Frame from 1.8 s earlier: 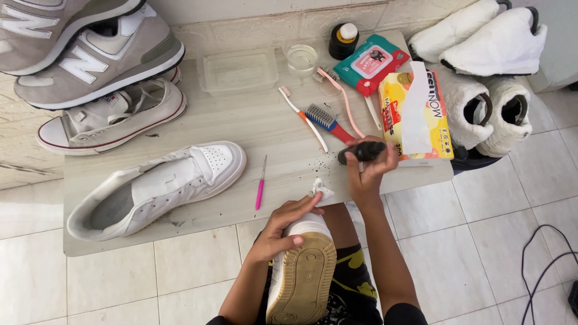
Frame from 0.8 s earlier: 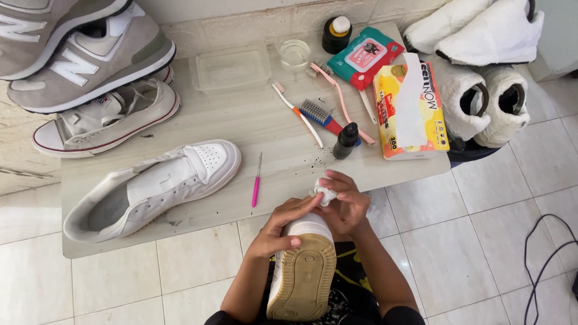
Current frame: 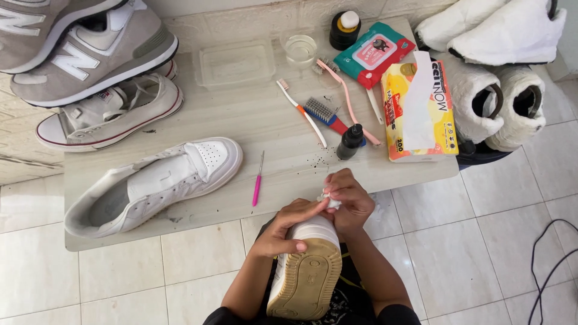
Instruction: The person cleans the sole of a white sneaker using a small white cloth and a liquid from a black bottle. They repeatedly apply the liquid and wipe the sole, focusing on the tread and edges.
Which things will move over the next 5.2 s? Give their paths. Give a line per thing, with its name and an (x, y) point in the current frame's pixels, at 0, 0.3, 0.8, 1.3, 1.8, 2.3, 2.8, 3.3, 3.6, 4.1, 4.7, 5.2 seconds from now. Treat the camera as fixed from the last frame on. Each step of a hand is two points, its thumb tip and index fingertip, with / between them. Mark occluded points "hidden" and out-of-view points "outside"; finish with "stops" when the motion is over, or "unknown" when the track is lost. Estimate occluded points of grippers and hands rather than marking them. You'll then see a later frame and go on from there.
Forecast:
small white cloth: (331, 200) (367, 231) hidden hidden hidden hidden hidden hidden hidden hidden hidden hidden
left hand: (308, 250)/(328, 202) (303, 229)/(328, 204) (312, 216)/(333, 218) (306, 215)/(327, 216) (303, 216)/(325, 217) (300, 229)/(324, 226) (299, 241)/(326, 242) (298, 244)/(325, 245) (296, 244)/(324, 243) (295, 239)/(320, 240) (300, 220)/(323, 221) (305, 218)/(327, 220)
right hand: (324, 208)/(330, 199) (362, 229)/(364, 227) (319, 249)/(319, 247) (323, 239)/(321, 239) (320, 236)/(315, 238) (327, 252)/(319, 252) (332, 254)/(328, 264) (332, 257)/(330, 266) (332, 262)/(329, 269) (325, 261)/(320, 267) (324, 251)/(321, 250) (325, 248)/(320, 248)

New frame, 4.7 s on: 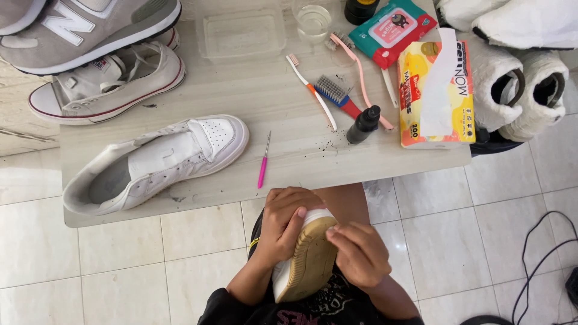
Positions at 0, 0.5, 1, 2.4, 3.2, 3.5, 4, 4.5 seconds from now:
left hand: (303, 207)/(326, 208) (308, 205)/(330, 207) (308, 199)/(329, 204) (314, 196)/(336, 201) (310, 199)/(332, 204) stops
right hand: (325, 238)/(323, 237) (327, 235)/(322, 235) (310, 244)/(310, 240) (313, 244)/(309, 238) (313, 242)/(308, 240) (318, 240)/(306, 238) (316, 228)/(308, 232) (321, 230)/(312, 233)

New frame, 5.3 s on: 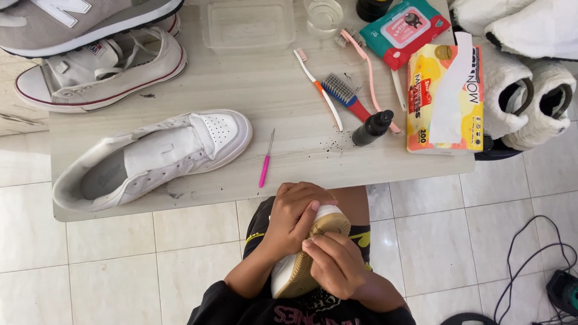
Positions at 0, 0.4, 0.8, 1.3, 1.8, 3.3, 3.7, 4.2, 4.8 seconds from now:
small white cloth: hidden hidden (308, 244) (312, 237) hidden (322, 241) (313, 246) (302, 252) (303, 252)
right hand: (320, 243)/(309, 242) (319, 243)/(310, 242) (315, 244)/(306, 246) (318, 242)/(311, 242) (320, 239)/(313, 242) (321, 242)/(313, 245) (314, 247)/(310, 252) (308, 255)/(302, 254) (319, 249)/(312, 252)

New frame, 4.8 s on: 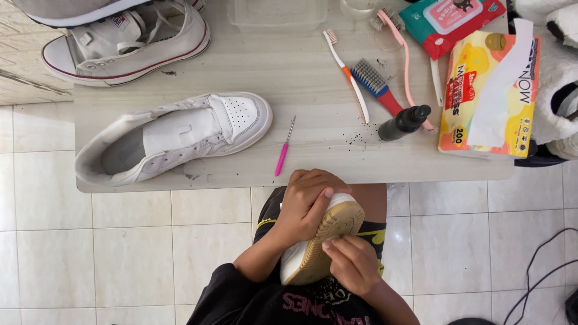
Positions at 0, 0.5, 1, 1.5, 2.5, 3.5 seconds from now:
small white cloth: (313, 244) (314, 244) hidden hidden (376, 207) (346, 260)
left hand: (329, 185)/(350, 192) (329, 187)/(351, 192) (331, 189)/(352, 195) (327, 189)/(350, 195) (325, 152)/(353, 169) (317, 177)/(338, 185)
right hand: (329, 241)/(322, 244) (322, 251)/(313, 247) (322, 256)/(315, 251) (320, 252)/(314, 251) (384, 203)/(377, 203) (343, 263)/(345, 264)

